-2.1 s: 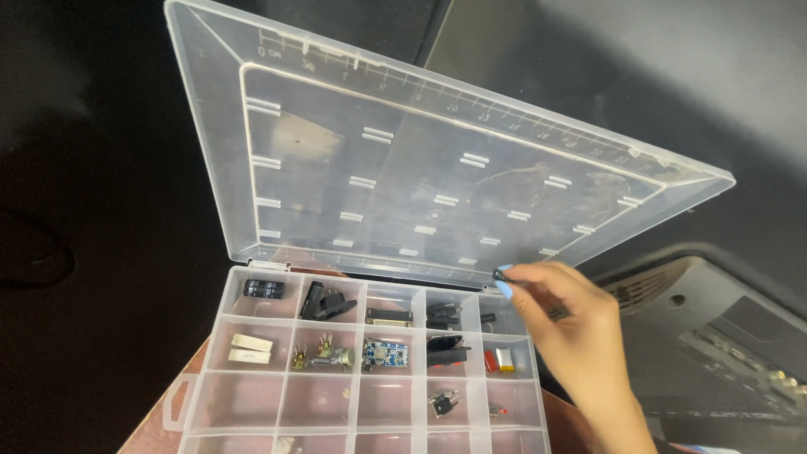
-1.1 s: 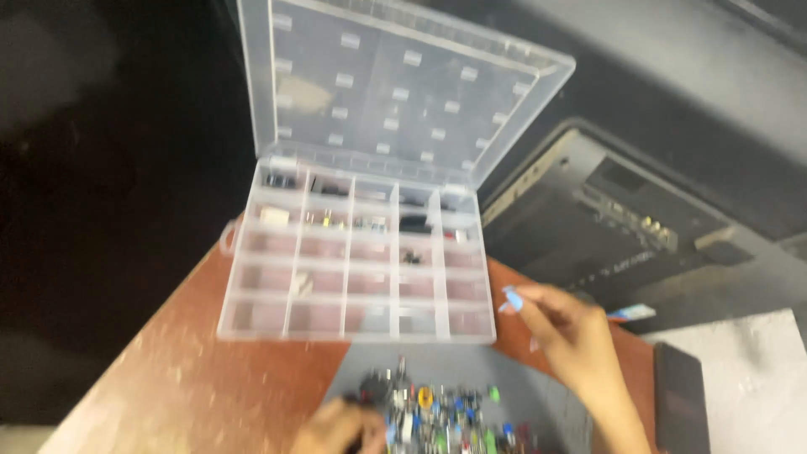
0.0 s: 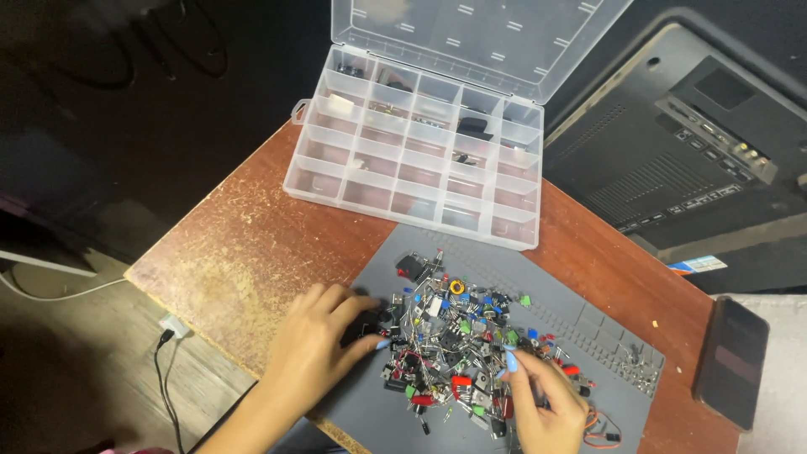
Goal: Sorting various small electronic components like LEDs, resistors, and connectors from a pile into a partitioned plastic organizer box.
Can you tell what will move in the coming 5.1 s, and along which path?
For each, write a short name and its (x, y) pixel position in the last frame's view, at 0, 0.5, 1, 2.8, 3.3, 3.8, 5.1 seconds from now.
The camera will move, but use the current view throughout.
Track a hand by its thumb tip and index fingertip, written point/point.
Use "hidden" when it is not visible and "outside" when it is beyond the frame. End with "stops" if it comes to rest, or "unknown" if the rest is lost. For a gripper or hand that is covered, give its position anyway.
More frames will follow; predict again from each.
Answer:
small round black component: hidden hidden (396, 329) (433, 115) (432, 136) (431, 154) (431, 154)
left hand: (386, 341)/(376, 305) (379, 306)/(378, 297) (379, 324)/(391, 319) unknown
right hand: (515, 363)/(510, 354) (515, 361)/(511, 351) (470, 367)/(467, 350) (425, 124)/(439, 121) (427, 151)/(440, 159) (464, 140)/(463, 156) (476, 366)/(472, 369)

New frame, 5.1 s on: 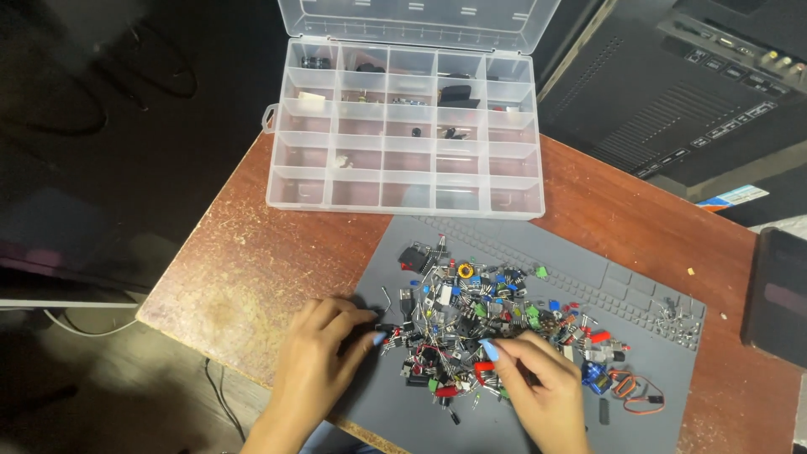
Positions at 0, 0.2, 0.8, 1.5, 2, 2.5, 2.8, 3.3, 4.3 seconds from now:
small black and silver switch: hidden hidden hidden hidden (387, 336) (424, 358) (439, 350) (494, 172) (445, 132)
left hand: (378, 336)/(375, 317) (386, 341)/(381, 320) (382, 345)/(380, 338) (388, 346)/(379, 327) (382, 333)/(380, 323) (409, 358)/(412, 361) (397, 353)/(393, 351) (384, 341)/(385, 329) (376, 334)/(379, 328)
right hand: (494, 351)/(490, 353) (493, 351)/(489, 354) (481, 351)/(478, 353) (469, 351)/(465, 351) (460, 355)/(460, 352) (444, 361)/(432, 348) (457, 355)/(446, 348) (512, 183)/(512, 178) (461, 128)/(454, 139)

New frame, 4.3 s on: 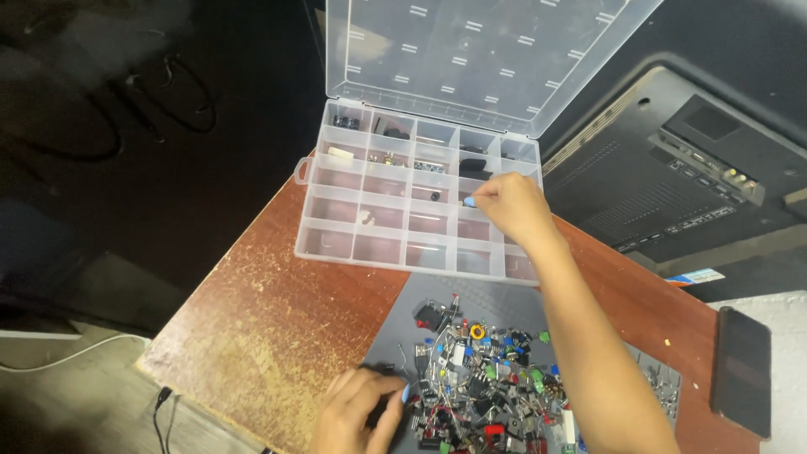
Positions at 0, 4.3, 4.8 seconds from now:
left hand: (402, 395)/(403, 388) (379, 178)/(380, 179) (384, 192)/(385, 189)

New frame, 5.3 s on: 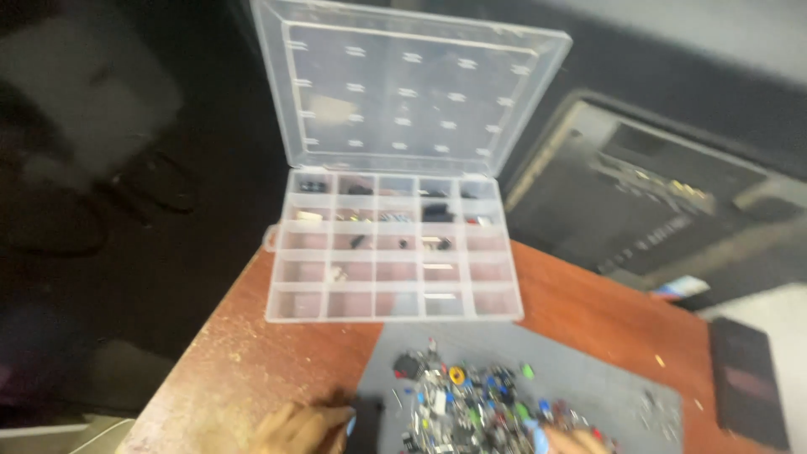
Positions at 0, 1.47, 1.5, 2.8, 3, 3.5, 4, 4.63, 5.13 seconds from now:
pile of mixed electronic components: (473, 414) (487, 441) (487, 441) (483, 437) (484, 438) (483, 442) (483, 442) (480, 442) (467, 415)
left hand: (342, 418)/(351, 410) outside outside outside/(469, 422) outside/(468, 425) outside/(447, 441) outside outside outside
right hand: (554, 447)/(535, 434) outside outside outside/(491, 424) outside/(484, 428) outside outside outside outside

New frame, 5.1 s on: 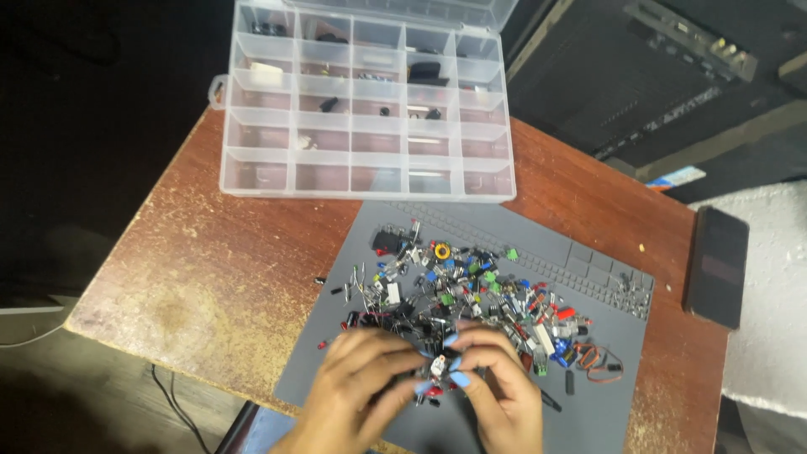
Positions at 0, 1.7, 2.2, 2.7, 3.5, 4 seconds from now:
small silver metal component: (438, 367) (368, 65) (368, 70) stops
left hand: (421, 387)/(423, 362) (353, 66)/(361, 71) (349, 68)/(350, 71) (358, 161)/(353, 164) (381, 378)/(392, 349) (432, 391)/(445, 368)

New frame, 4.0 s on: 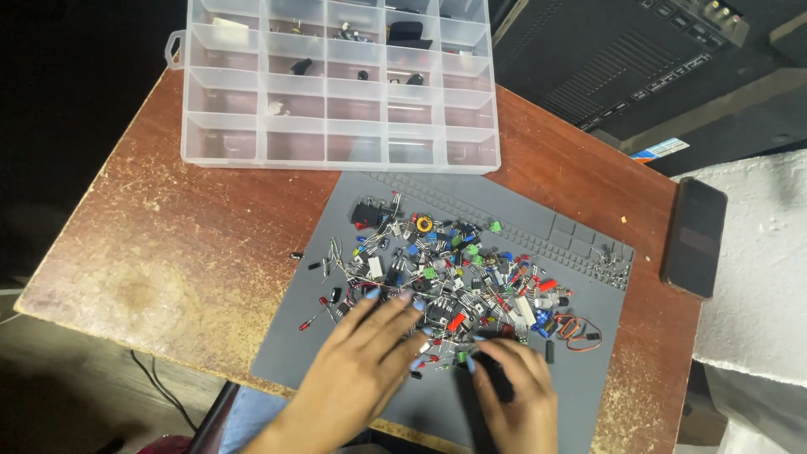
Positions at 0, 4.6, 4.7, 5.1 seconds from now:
pile of mixed electronic components: (441, 290) (422, 275) stops
left hand: (414, 362)/(428, 338) (214, 126)/(211, 79) (229, 166)/(229, 122) (331, 305)/(337, 278)

